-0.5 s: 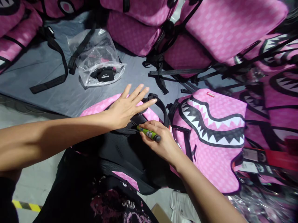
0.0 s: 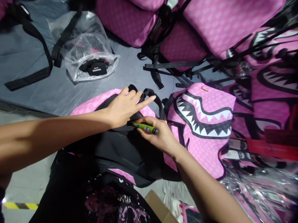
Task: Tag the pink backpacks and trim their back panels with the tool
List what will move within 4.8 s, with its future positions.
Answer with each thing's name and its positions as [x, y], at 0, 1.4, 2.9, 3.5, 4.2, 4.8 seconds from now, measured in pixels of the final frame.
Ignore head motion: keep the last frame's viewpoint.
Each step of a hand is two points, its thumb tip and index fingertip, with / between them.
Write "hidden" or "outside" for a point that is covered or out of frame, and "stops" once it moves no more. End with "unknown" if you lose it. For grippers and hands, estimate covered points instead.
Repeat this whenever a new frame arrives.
green trimming tool: [146, 128] [147, 133] [142, 132] [129, 129] [122, 138] [97, 142]
pink shark backpack: [119, 141] [121, 138] [123, 146] [138, 150] [148, 150] [142, 150]
left hand: [133, 114]/[154, 96] [132, 112]/[147, 95] [121, 114]/[140, 92] [106, 110]/[132, 88] [101, 109]/[130, 83] [85, 113]/[100, 82]
right hand: [139, 128]/[136, 125] [138, 130]/[132, 129] [135, 126]/[137, 128] [123, 125]/[122, 125] [117, 138]/[115, 134] [97, 145]/[91, 139]

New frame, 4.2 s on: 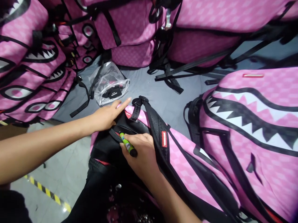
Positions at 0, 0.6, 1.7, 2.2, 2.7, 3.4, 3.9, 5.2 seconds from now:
green trimming tool: [128, 144] [109, 147] [111, 134] [115, 136] [117, 138] [118, 128] hidden [119, 113]
pink shark backpack: [161, 161] [157, 166] [149, 159] [152, 159] [152, 156] [140, 159] [129, 148] [128, 163]
left hand: [113, 121]/[130, 99] [104, 126]/[112, 103] [105, 125]/[116, 102] [107, 134]/[108, 124] [102, 133]/[108, 131] [107, 140]/[106, 129] [104, 130]/[107, 129] [94, 127]/[88, 118]
right hand: [122, 144]/[121, 140] [109, 149]/[105, 144] [108, 136]/[108, 131] [113, 136]/[111, 132] [116, 138]/[112, 133] [115, 123]/[112, 121] [116, 96]/[112, 91] [109, 118]/[108, 118]

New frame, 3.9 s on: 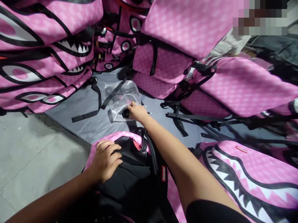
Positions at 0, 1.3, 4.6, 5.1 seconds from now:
pink shark backpack: [133, 183] outside hidden hidden
pink shark backpack: [249, 183] [249, 183] [236, 220] [192, 222]
left hand: [118, 159]/[121, 158] [121, 164]/[115, 147] [262, 168]/[250, 158] [198, 180]/[190, 163]
right hand: [130, 116]/[128, 110] [147, 162]/[142, 159] unknown

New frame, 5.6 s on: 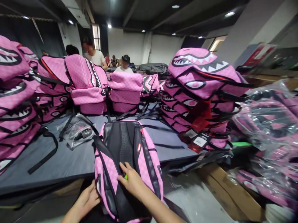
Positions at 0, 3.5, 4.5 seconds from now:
green trimming tool: [126, 177] [113, 92] hidden
pink shark backpack: [127, 166] hidden [120, 91]
pink shark backpack: [77, 72] [81, 67] [77, 68]
left hand: [101, 179]/[106, 178] [52, 63]/[40, 59] [54, 72]/[41, 72]
right hand: [119, 175]/[120, 161] [106, 91]/[109, 93] [83, 75]/[88, 70]

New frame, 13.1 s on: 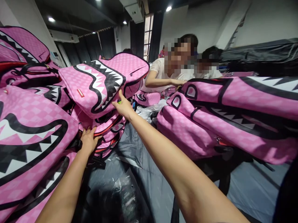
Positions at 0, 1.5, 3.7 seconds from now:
pink shark backpack: [100, 124] [100, 122] [119, 122]
pink shark backpack: [109, 144] [109, 144] [121, 158]
left hand: [100, 135]/[95, 128] [96, 130]/[91, 124] [105, 118]/[102, 119]

